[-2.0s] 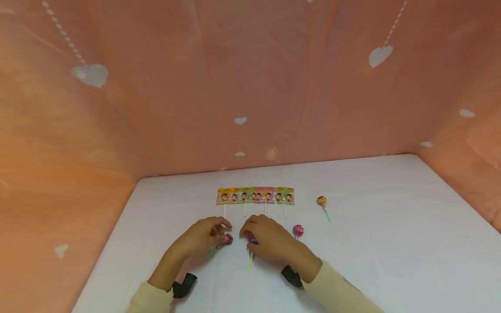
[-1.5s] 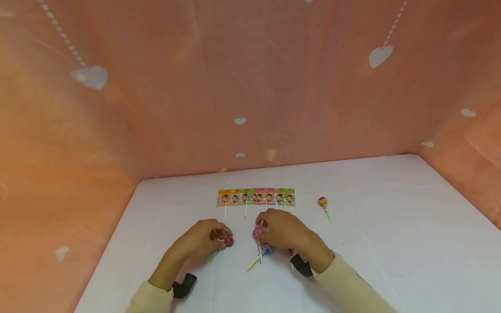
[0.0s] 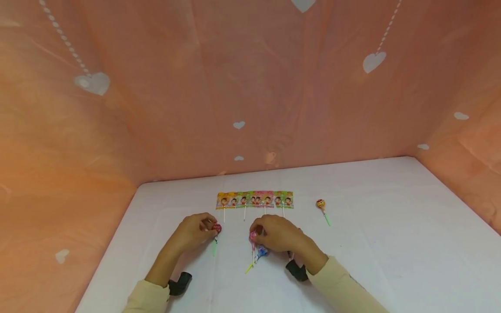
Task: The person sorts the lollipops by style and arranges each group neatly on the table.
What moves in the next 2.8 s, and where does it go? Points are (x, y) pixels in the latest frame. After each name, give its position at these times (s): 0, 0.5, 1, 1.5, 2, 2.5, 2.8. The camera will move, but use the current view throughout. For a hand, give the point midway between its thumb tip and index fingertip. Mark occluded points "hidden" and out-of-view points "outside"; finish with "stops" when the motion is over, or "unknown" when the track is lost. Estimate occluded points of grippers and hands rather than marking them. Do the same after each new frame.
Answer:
round pink lollipop: (253, 237) (243, 232) (225, 226) stops
right hand: (249, 237) (239, 232) (222, 226) stops

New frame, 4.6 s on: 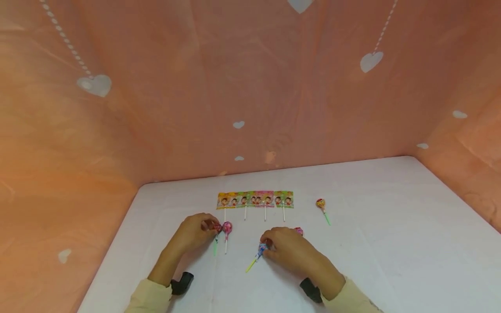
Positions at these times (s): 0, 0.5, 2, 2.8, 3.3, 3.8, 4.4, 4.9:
blue lollipop with yellow stick: (263, 249) (264, 246) (254, 234) (256, 232) (254, 229) (237, 219) (236, 220) (236, 226)
right hand: (260, 249) (262, 247) (252, 234) (254, 234) (251, 230) (233, 220) (232, 221) (232, 225)

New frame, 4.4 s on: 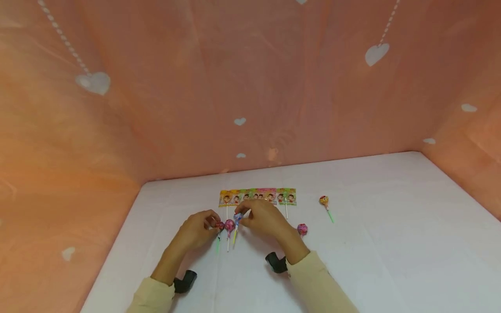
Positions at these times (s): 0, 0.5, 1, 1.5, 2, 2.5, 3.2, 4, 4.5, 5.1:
round purple lollipop: hidden (295, 234) (295, 234) (295, 234) (295, 234) (295, 234) (295, 234) (295, 235) (293, 231) (293, 225)
right hand: (234, 219) (234, 224) (234, 224) (233, 224) (238, 221) (263, 221) (291, 228) (291, 236) (288, 233) (290, 226)

